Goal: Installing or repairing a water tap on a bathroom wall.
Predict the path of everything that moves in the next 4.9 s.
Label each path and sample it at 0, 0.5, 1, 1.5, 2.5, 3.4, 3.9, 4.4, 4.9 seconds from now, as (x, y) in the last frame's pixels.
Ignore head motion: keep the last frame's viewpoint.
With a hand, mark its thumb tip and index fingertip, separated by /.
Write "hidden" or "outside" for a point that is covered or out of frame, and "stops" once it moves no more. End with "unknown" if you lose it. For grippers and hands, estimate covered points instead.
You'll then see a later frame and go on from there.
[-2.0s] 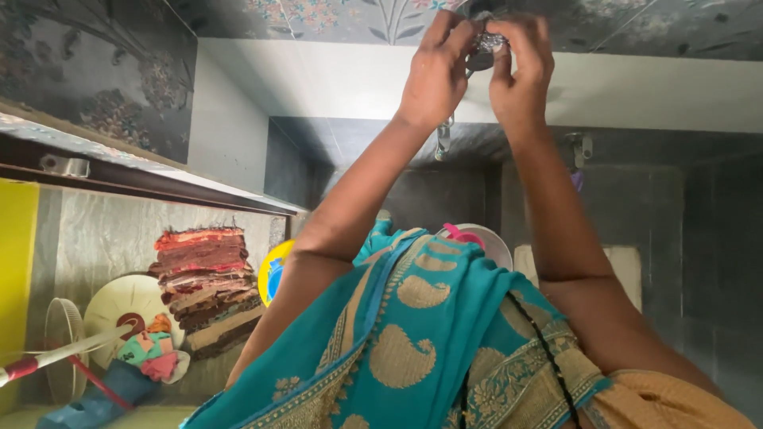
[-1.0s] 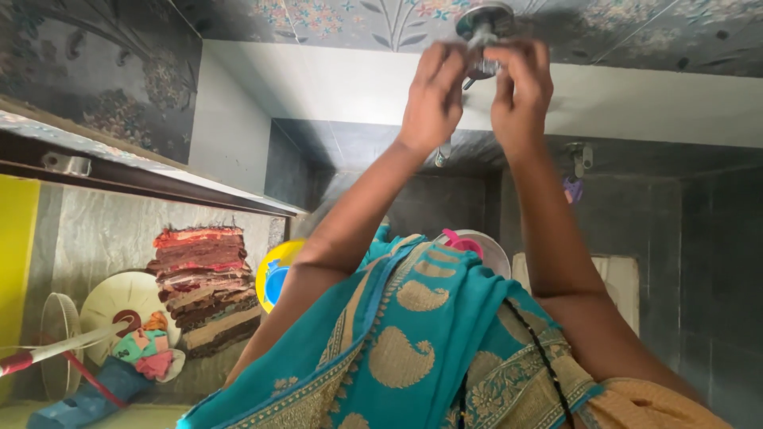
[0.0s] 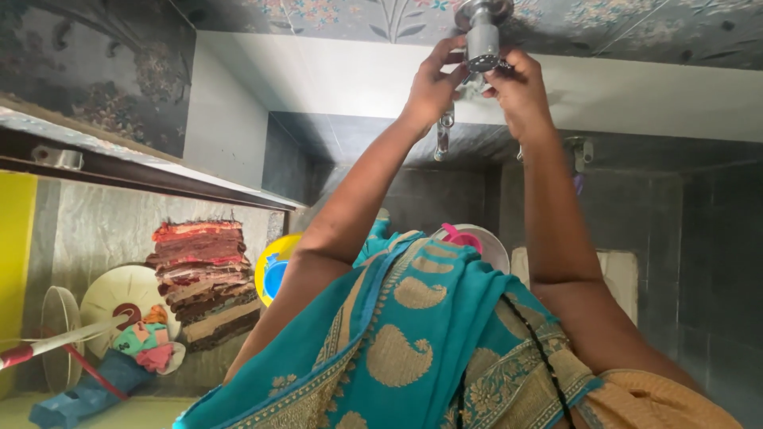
steel wool scrubber: (491, 75) (460, 63) (465, 66) (471, 64) (484, 72) (461, 112) stops
left hand: (462, 71)/(463, 40) (463, 79)/(458, 52) (461, 76)/(459, 57) (461, 69)/(461, 55) (467, 71)/(465, 59) (450, 122)/(463, 105) (448, 119)/(452, 114) stops
right hand: (485, 73)/(486, 64) (487, 73)/(488, 49) (492, 70)/(494, 50) (495, 74)/(499, 53) (505, 75)/(509, 56) (473, 116)/(461, 100) stops

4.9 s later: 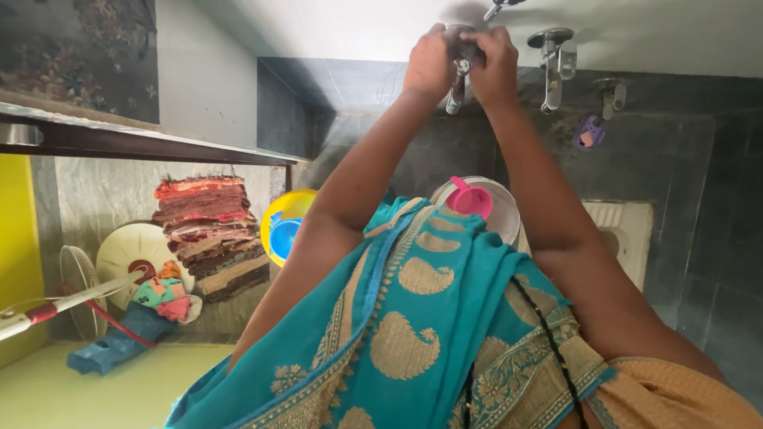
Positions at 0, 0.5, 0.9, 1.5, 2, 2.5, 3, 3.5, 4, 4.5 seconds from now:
steel wool scrubber: (465, 50) (463, 52) (459, 100) (455, 88) (453, 84) (451, 82) (452, 79) (452, 81) (452, 77) (451, 72)
left hand: (450, 62)/(457, 47) (447, 59)/(459, 45) (448, 99)/(457, 93) (445, 82)/(447, 80) (440, 82)/(446, 80) (442, 83)/(444, 78) (436, 80)/(444, 77) (438, 85)/(445, 79) (437, 82)/(445, 75) (432, 75)/(443, 70)
right hand: (478, 52)/(465, 34) (476, 55)/(464, 37) (475, 103)/(466, 88) (474, 87)/(462, 73) (473, 86)/(459, 71) (472, 85)/(459, 69) (471, 79)/(462, 69) (472, 82)/(459, 70) (469, 76)/(459, 65) (469, 68)/(460, 59)

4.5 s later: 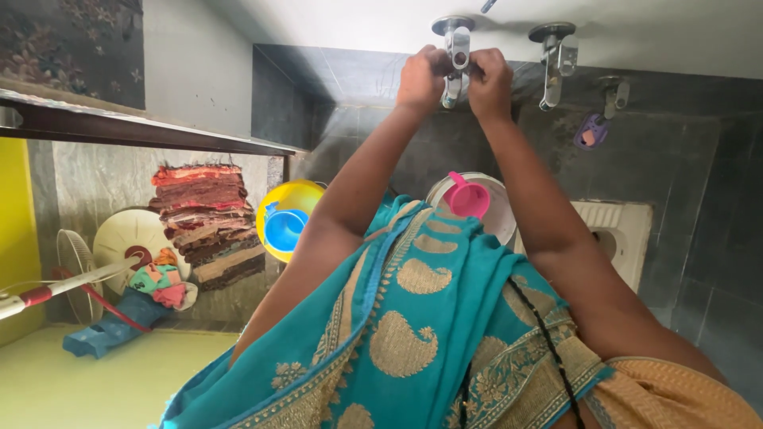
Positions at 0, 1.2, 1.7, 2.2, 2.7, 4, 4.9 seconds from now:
steel wool scrubber: (458, 72) hidden hidden (463, 90) (475, 77) (459, 96) (458, 96)
left hand: (439, 74)/(450, 69) (467, 68)/(432, 42) (462, 61)/(433, 48) (454, 58)/(429, 45) (450, 67)/(429, 49) (448, 95)/(454, 84) (441, 90)/(447, 89)
right hand: (476, 68)/(468, 58) (461, 70)/(450, 67) (455, 82)/(445, 76) (460, 81)/(453, 74) (480, 79)/(476, 75) (476, 97)/(469, 84) (478, 99)/(468, 85)

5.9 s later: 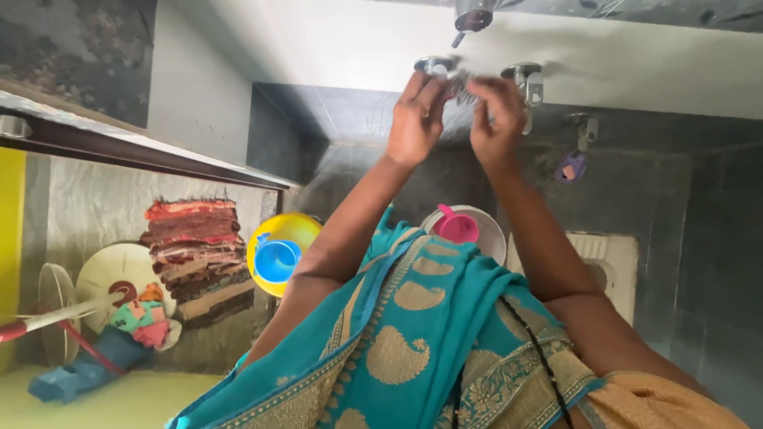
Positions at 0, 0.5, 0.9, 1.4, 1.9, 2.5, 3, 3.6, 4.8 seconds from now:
steel wool scrubber: (459, 91) outside outside outside (493, 34) (486, 43) (477, 55) (480, 58) (472, 58)
left hand: (441, 94)/(451, 81) outside outside outside (469, 39)/(478, 21) (461, 44)/(471, 30) (453, 55)/(462, 39) (452, 57)/(462, 40) (449, 55)/(452, 38)
right hand: (482, 100)/(470, 84) outside (513, 5)/outside (518, 11)/outside (514, 50)/(502, 26) (506, 59)/(498, 39) (495, 73)/(491, 52) (495, 72)/(493, 51) (484, 73)/(483, 57)

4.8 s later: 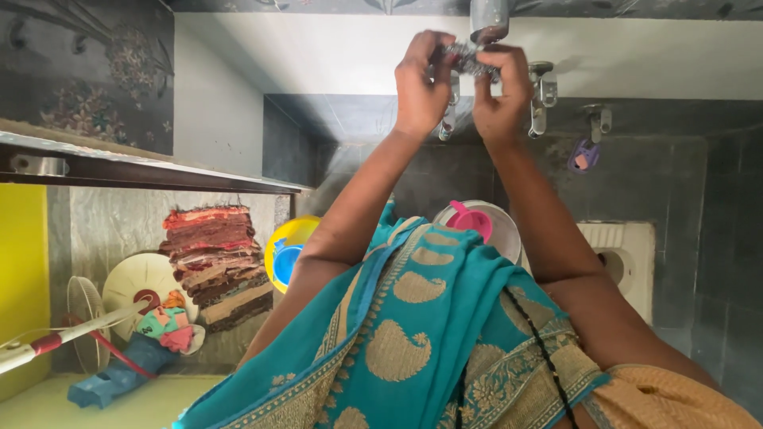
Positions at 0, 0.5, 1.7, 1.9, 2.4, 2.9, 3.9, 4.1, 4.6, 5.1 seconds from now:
steel wool scrubber: (470, 60) (471, 60) (470, 56) (473, 51) (444, 112) (450, 116) (451, 69) (462, 62) (463, 66) (453, 70)
left hand: (447, 57)/(449, 40) (451, 50)/(449, 30) (453, 56)/(453, 43) (453, 48)/(452, 34) (433, 106)/(437, 100) (432, 114)/(441, 105) (432, 79)/(438, 69) (447, 66)/(447, 52) (443, 68)/(441, 65) (429, 78)/(431, 72)
right hand: (483, 74)/(481, 59) (484, 74)/(483, 58) (476, 59)/(477, 48) (478, 60)/(481, 49) (460, 118)/(453, 100) (469, 112)/(462, 99) (472, 73)/(471, 60) (471, 70)/(474, 62) (474, 72)/(487, 67) (471, 75)/(480, 68)

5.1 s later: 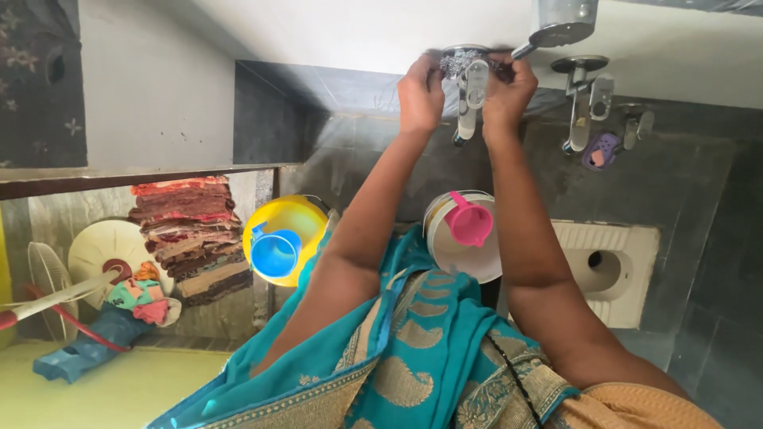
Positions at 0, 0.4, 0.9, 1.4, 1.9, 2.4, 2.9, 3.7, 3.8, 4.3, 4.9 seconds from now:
steel wool scrubber: (463, 61) (465, 61) (463, 59) (464, 60) (457, 63) (462, 60) (477, 47) (467, 51) (468, 46) (464, 58) (468, 53)
left hand: (435, 69)/(438, 62) (441, 66)/(443, 59) (443, 67)/(444, 63) (446, 67)/(446, 66) (442, 75)/(447, 69) (446, 70)/(448, 67) (448, 44)/(448, 41) (453, 77)/(451, 77) (452, 79)/(450, 78) (453, 88)/(453, 85) (451, 80)/(451, 75)
right hand: (482, 66)/(492, 59) (488, 65)/(497, 59) (486, 69)/(494, 65) (479, 74)/(487, 70) (480, 68)/(490, 66) (479, 72)/(489, 69) (499, 55)/(511, 52) (497, 52)/(490, 56) (497, 54)/(490, 59) (493, 63)/(489, 72) (487, 80)/(483, 84)

